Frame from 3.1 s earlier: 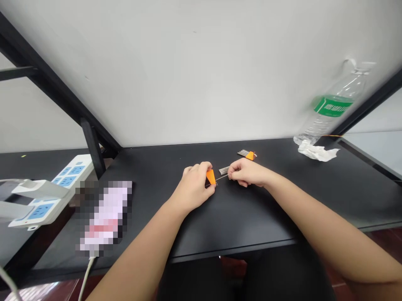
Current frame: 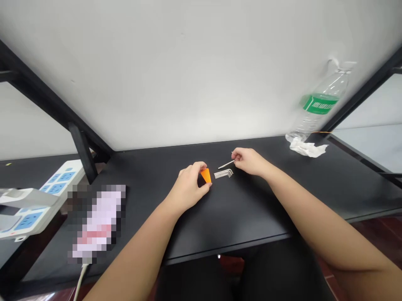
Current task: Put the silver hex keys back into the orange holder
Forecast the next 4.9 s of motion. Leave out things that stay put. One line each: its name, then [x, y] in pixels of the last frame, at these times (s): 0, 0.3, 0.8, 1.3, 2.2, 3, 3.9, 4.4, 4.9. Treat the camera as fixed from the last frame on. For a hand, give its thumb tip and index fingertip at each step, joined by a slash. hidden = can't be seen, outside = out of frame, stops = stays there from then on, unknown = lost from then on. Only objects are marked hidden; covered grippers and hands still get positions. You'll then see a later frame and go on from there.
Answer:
largest silver hex key: [226, 164] [217, 162] [218, 164] [209, 172] [203, 167] [204, 166] hidden hidden hidden
silver hex key: hidden hidden hidden hidden hidden hidden [222, 173] [227, 165] [218, 168]
left hand: [209, 183]/[208, 170] [209, 181]/[206, 167] [211, 183]/[209, 169] [216, 187]/[213, 170] [207, 181]/[206, 167] [209, 181]/[206, 167] [209, 180]/[211, 161] stops
right hand: [238, 163]/[234, 162] [230, 160]/[225, 162] [233, 160]/[223, 164] [221, 174]/[210, 177] [234, 168]/[234, 171] [227, 165]/[221, 168] [233, 170]/[233, 172] [237, 167]/[234, 166] [227, 167]/[221, 171]

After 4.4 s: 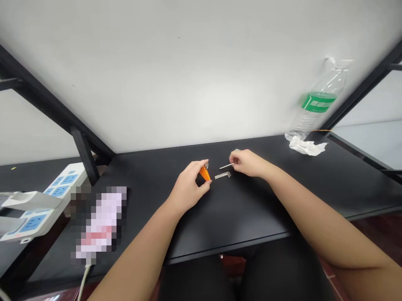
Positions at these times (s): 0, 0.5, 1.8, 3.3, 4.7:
silver hex key: [226, 166] [216, 169] [215, 171] hidden hidden
left hand: [208, 180]/[210, 162] [209, 181]/[209, 164] [214, 186]/[215, 167] [209, 182]/[210, 166] [209, 181]/[208, 164]
right hand: [236, 167]/[233, 166] [225, 167]/[220, 171] [219, 172]/[216, 174] [224, 168]/[220, 173] [235, 176]/[234, 175]

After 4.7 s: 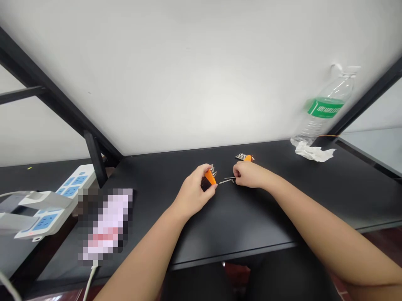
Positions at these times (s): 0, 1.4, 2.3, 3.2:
silver hex key: [229, 177] [217, 177] hidden hidden
right hand: [239, 181]/[239, 180] [222, 180]/[219, 184] [235, 176]/[234, 181] [228, 177]/[228, 180]

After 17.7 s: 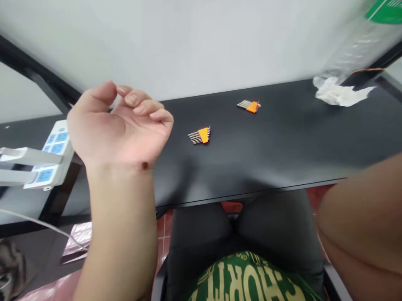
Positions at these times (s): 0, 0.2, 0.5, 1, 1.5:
orange hex key holder: [204, 135] [204, 135] [204, 135] [199, 131] [196, 132]
left hand: [116, 85]/[114, 95] [137, 87]/[133, 96] [174, 101]/[172, 108] [202, 140]/[198, 128] [201, 144]/[197, 136]

